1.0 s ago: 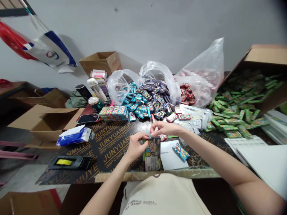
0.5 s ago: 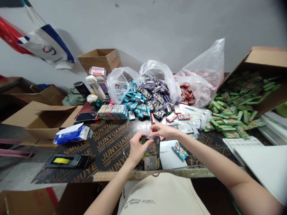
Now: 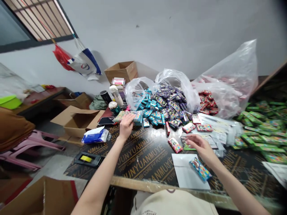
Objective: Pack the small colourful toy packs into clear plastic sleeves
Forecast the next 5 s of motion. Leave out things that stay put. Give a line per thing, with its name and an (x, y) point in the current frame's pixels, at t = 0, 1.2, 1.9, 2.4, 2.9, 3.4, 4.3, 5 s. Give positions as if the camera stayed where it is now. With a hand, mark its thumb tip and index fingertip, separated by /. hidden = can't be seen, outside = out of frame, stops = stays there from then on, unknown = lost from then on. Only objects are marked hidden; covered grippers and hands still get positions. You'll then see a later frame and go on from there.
clear sleeve with green printed card: (197, 143) (199, 141) (169, 154) (162, 165) (164, 155) (166, 152) (170, 164) (173, 167)
left hand: (133, 122)/(136, 116) (162, 146)/(162, 138) (172, 158)/(179, 151) (173, 162)/(176, 152) (166, 149)/(165, 156) (161, 142)/(162, 142) (167, 146)/(169, 145) (170, 152)/(170, 153)
right hand: (189, 140)/(187, 137) (197, 143)/(191, 137) (178, 144)/(178, 135) (172, 157)/(168, 146) (167, 148)/(167, 144) (168, 158)/(167, 156) (178, 147)/(175, 143) (178, 152)/(176, 154)

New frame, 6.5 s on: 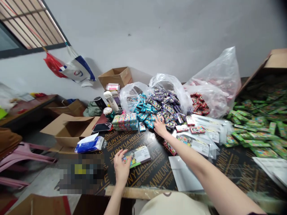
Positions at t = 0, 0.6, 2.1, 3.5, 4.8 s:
clear sleeve with green printed card: (135, 157) (130, 160) (144, 158) (139, 162) (143, 162)
blue toy pack: (159, 120) (155, 143) (163, 156) hidden hidden
left hand: (130, 157)/(127, 152) (153, 145)/(152, 145) (151, 167)/(150, 144) (162, 153)/(163, 156) (154, 167)/(151, 147)
right hand: (155, 127)/(154, 124) (168, 149)/(162, 140) (166, 167)/(161, 146) (165, 162)/(163, 141) (174, 149)/(174, 138)

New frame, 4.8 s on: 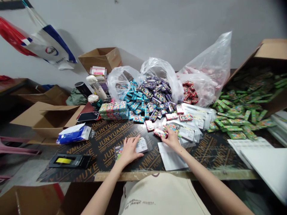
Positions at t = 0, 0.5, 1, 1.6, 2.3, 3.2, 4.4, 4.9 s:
clear sleeve with green printed card: (131, 149) (129, 150) (134, 147) (144, 143) (136, 147) (131, 149) (145, 138) (151, 152)
red toy pack: (160, 133) (152, 145) (154, 142) hidden hidden hidden hidden hidden
green toy pack: hidden hidden hidden hidden (168, 140) (147, 142) (144, 124) hidden
left hand: (143, 153)/(141, 135) (151, 140)/(152, 144) (142, 156)/(140, 133) (148, 147)/(146, 129) (163, 140)/(169, 144) (148, 137)/(146, 134) (147, 139)/(140, 129) (145, 133)/(147, 131)
right hand: (162, 136)/(163, 125) (154, 156)/(152, 134) (155, 152)/(153, 134) (174, 131)/(174, 122) (173, 136)/(168, 132) (156, 151)/(158, 143) (157, 129)/(160, 119) (157, 131)/(159, 124)

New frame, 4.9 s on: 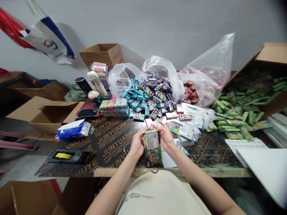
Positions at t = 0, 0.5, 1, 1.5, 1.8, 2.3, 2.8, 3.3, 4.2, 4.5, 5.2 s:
clear sleeve with green printed card: (152, 148) (157, 149) (164, 151) (155, 144) (154, 140) stops
white sticker label sheet: (170, 157) (170, 157) (170, 157) (170, 157) (173, 152) (178, 154) (174, 130) (172, 130) (175, 146) (172, 149) (173, 146)
blue toy pack: (183, 150) (183, 150) (183, 150) (179, 146) (188, 152) (193, 154) stops
left hand: (146, 130)/(148, 128) (152, 132)/(150, 130) (156, 136)/(155, 137) (155, 142)/(155, 135) (161, 144)/(164, 145) (171, 159)/(172, 161) (159, 132)/(154, 124) (164, 138)/(162, 133) (162, 138)/(159, 139) (164, 143)/(161, 144) (163, 140)/(160, 142)
right hand: (157, 128)/(159, 122) (158, 130)/(155, 129) (162, 131)/(158, 133) (175, 147)/(175, 135) (183, 144)/(185, 136) (183, 140)/(178, 137) (179, 139)/(176, 133) (177, 139)/(174, 134) (177, 137)/(177, 139) (171, 145)/(170, 142) (178, 138)/(176, 130)

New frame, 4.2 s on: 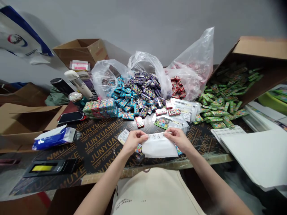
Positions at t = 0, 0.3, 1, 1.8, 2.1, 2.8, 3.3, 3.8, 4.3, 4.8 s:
clear sleeve with green printed card: (129, 142) (129, 142) (129, 142) (129, 142) (129, 142) (129, 142) (133, 149) (149, 147) (120, 155) hidden
white sticker label sheet: (159, 145) (157, 148) (158, 144) (163, 146) (165, 147) (170, 148) stops
blue toy pack: (179, 150) (179, 150) (179, 150) (169, 137) (174, 143) stops
left hand: (150, 137)/(147, 138) (152, 141)/(150, 143) (151, 139)/(149, 140) (158, 140)/(158, 140) (157, 139)/(156, 140) (155, 140)/(157, 141) (128, 136)/(126, 133) (145, 144)/(142, 141) (136, 128)/(136, 125) (139, 133)/(140, 130)
right hand: (165, 134)/(165, 136) (159, 142)/(159, 140) (166, 135)/(164, 126) (168, 142)/(169, 132) (161, 137)/(157, 138) (159, 139)/(155, 132) (159, 135)/(162, 126) unknown

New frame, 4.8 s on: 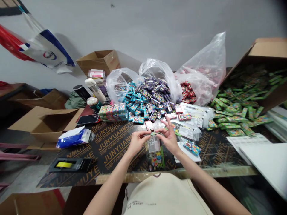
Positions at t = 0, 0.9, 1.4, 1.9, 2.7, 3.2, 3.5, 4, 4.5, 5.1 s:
clear sleeve with green printed card: (155, 152) (155, 155) (156, 154) (144, 127) (157, 154) (157, 154) (156, 154) (156, 154) (120, 132) (115, 125)
left hand: (151, 136)/(152, 133) (153, 139)/(154, 139) (156, 139)/(154, 139) (130, 129)/(127, 124) (153, 140)/(156, 137) (154, 139)/(154, 139) (153, 140)/(154, 140) (157, 143)/(154, 137) (126, 137)/(129, 130) (120, 132)/(123, 127)
right hand: (157, 134)/(168, 117) (154, 134)/(150, 116) (154, 135)/(154, 117) (163, 128)/(167, 119) (162, 136)/(160, 129) (156, 130)/(158, 131) (154, 137)/(157, 137) (154, 135)/(153, 129) (165, 132)/(163, 130) (173, 133)/(172, 129)

